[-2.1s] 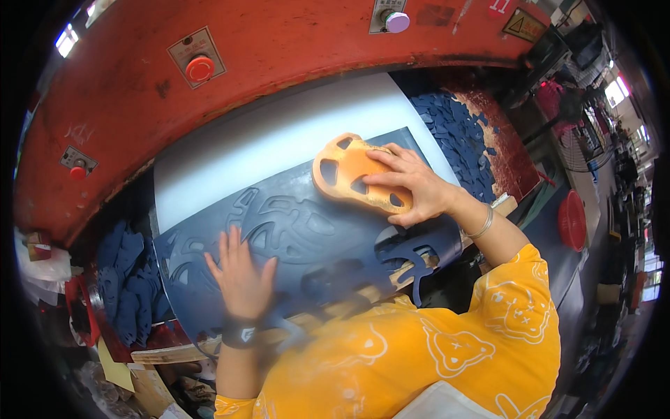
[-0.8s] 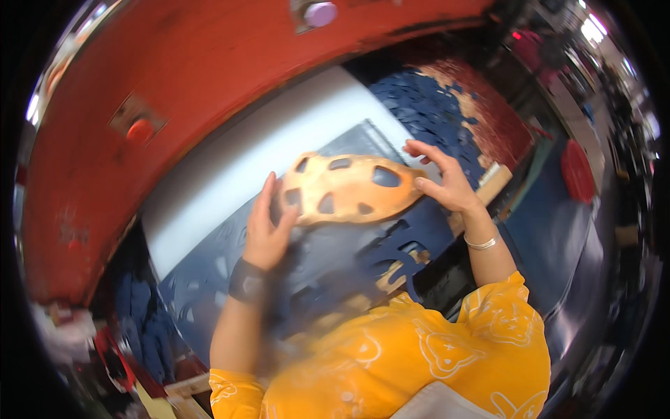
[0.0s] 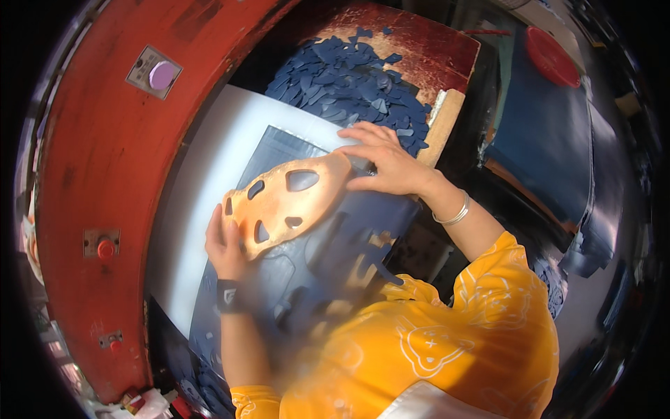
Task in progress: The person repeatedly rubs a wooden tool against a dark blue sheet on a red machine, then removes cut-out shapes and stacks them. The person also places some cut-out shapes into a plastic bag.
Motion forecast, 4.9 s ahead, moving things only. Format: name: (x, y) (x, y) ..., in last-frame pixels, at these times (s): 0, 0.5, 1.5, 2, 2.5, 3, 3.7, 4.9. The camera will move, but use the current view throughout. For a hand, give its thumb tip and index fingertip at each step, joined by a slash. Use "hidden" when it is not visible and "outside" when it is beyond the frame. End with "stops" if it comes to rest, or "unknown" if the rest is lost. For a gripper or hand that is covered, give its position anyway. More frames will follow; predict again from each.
orange cutting die: (285, 204) (283, 201) (270, 220) (265, 215) (273, 210) (283, 206) (278, 204) (277, 218)
left hand: (232, 222)/(219, 208) (226, 219)/(221, 207) (212, 244)/(217, 231) (202, 231)/(211, 218) (206, 226)/(218, 212) (215, 229)/(222, 216) (229, 231)/(219, 221) (219, 249)/(213, 237)
right hand: (351, 189)/(340, 154) (349, 184)/(335, 144) (328, 230)/(277, 194) (312, 225)/(269, 204) (321, 206)/(275, 170) (368, 184)/(332, 156) (352, 180)/(323, 151) (345, 198)/(328, 165)

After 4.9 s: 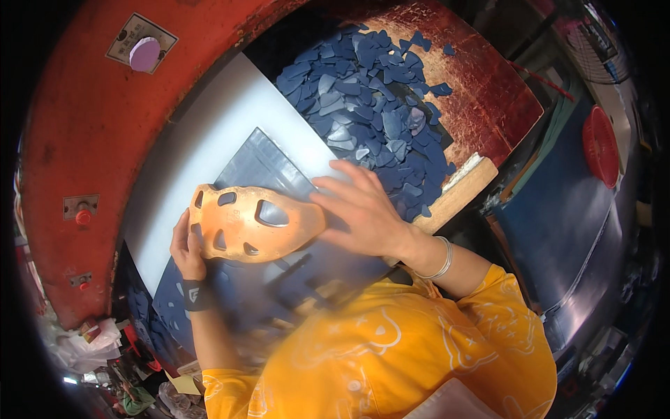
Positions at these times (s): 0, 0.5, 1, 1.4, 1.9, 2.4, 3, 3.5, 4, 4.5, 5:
orange cutting die: (251, 223) (256, 225) (265, 222) (266, 223) (263, 225) (264, 219) (231, 219) (231, 213) (250, 210) (257, 212) (249, 222)
left hand: (191, 229)/(188, 210) (191, 227)/(191, 209) (206, 204)/(210, 197) (213, 212)/(214, 198) (207, 213)/(211, 199) (206, 211)/(203, 194) (189, 218)/(187, 201) (187, 216)/(190, 202) (189, 218)/(190, 203) (189, 225)/(193, 215) (180, 230)/(190, 219)
right hand: (323, 233)/(316, 195) (325, 240)/(316, 191) (329, 238)/(319, 199) (333, 239)/(327, 200) (331, 239)/(329, 203) (337, 236)/(322, 190) (272, 248)/(225, 229) (268, 243)/(223, 220) (287, 201)/(262, 165) (331, 232)/(307, 189) (317, 242)/(302, 199)

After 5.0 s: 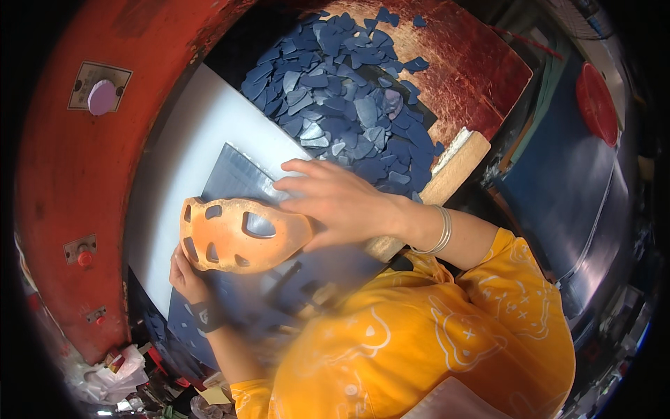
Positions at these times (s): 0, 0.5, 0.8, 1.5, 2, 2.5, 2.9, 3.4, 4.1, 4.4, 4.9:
orange cutting die: (241, 235) (247, 229) (240, 232) (202, 254) (208, 257) (225, 244) (256, 238) (264, 246) (204, 267) (207, 269) (231, 238)
left hand: (178, 253)/(187, 240) (183, 224)/(196, 222) (191, 229)/(196, 223) (200, 263)/(198, 254) (199, 263)/(196, 254) (208, 279)/(199, 265) (207, 288)/(207, 275) (206, 287)/(203, 272) (211, 270)/(198, 259) stops
right hand: (309, 247)/(285, 206) (318, 243)/(292, 200) (327, 248)/(292, 195) (272, 252)/(219, 244) (278, 253)/(229, 244) (285, 270)/(238, 253) (279, 283)/(255, 264) (277, 285)/(252, 268) (269, 258)/(222, 242) (276, 250)/(223, 248) (295, 217)/(264, 170)

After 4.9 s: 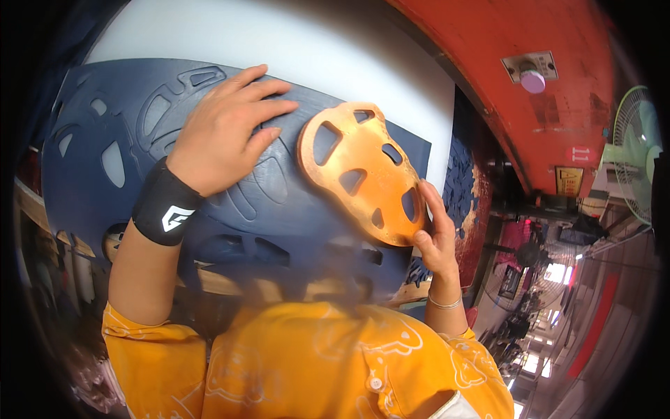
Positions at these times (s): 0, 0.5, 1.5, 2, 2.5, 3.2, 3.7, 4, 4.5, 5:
orange cutting die: (362, 171) (349, 177) (406, 188) (461, 237) (442, 210) (460, 221) stops
dark blue sheet: (246, 194) (246, 194) (263, 174) (297, 173) (301, 176) (320, 168) (333, 235) (295, 184) (239, 188) (239, 188)
dark blue cut-out shapes: hidden hidden hidden hidden hidden outside (306, 102) outside outside hidden
left hand: (268, 127)/(284, 104) (252, 140)/(265, 96) (221, 197)/(230, 125) (277, 186)/(284, 122) (314, 240)/(333, 185) outside (305, 82)/(325, 111) unknown
right hand: (411, 232)/(420, 184) (399, 248)/(417, 212) (433, 263)/(426, 190) (484, 263)/(462, 233) (453, 225)/(467, 220) (366, 158)/(372, 144) (315, 134)/(352, 116) (365, 117)/(369, 118) (273, 37)/(307, 21) (250, 136)/(265, 99)

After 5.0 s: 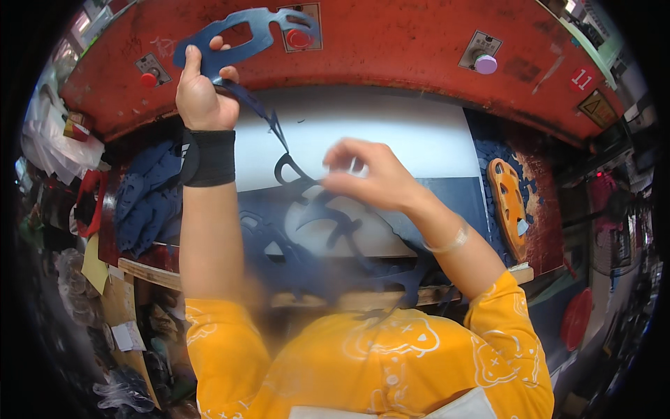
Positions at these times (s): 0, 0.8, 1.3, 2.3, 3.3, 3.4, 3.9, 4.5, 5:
dark blue cut-out shapes: (225, 58) (254, 126) (209, 104) (121, 151) (210, 215) (195, 203) (163, 183) (128, 101) (178, 68)
left hand: (185, 53)/(204, 40) (208, 129)/(219, 115) (157, 82)/(183, 52) (78, 175)/(82, 152) (195, 221)/(206, 194) (160, 191)/(176, 169) (136, 162)/(148, 144) (102, 84)/(112, 68) (125, 59)/(145, 35)
right hand: (323, 204)/(327, 184) (396, 159)/(390, 152) (301, 202)/(271, 160) (290, 208)/(278, 194) (286, 139)/(291, 122) (285, 146)/(289, 126) (242, 213)/(234, 201) (309, 235)/(302, 224) (220, 186)/(236, 178)

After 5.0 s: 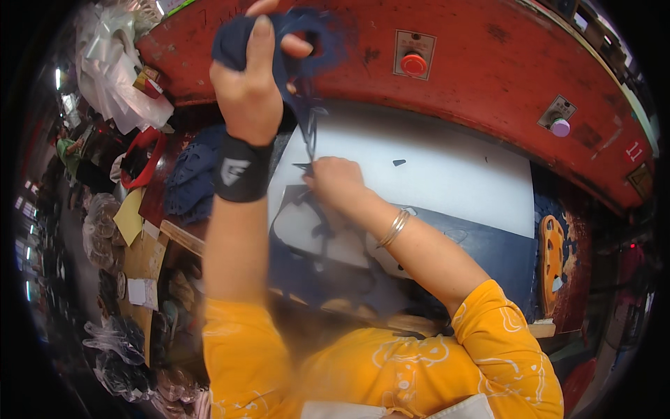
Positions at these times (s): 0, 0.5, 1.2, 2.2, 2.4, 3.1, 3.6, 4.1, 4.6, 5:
dark blue sheet: (372, 267) (372, 267) (372, 267) (372, 267) (372, 267) (372, 267) (381, 263) (435, 306) outside outside
dark blue cut-out shapes: (288, 58) (322, 150) (341, 191) (216, 109) (215, 91) (212, 156) (212, 156) hidden hidden hidden
left hand: (258, 30)/(278, 13) (312, 141)/(307, 127) (332, 209)/(332, 169) (175, 76)/(197, 49) (179, 52)/(211, 22) (201, 117)/(180, 98) (281, 240)/(264, 213) (289, 165)/(299, 162) (624, 320)/(629, 323) outside
right hand: (300, 182)/(316, 179) (386, 155)/(395, 157) (343, 174)/(351, 168) (362, 221)/(382, 229) (376, 245)/(388, 238) (480, 260)/(482, 250) (522, 295)/(544, 278) (479, 382)/(484, 379) unknown

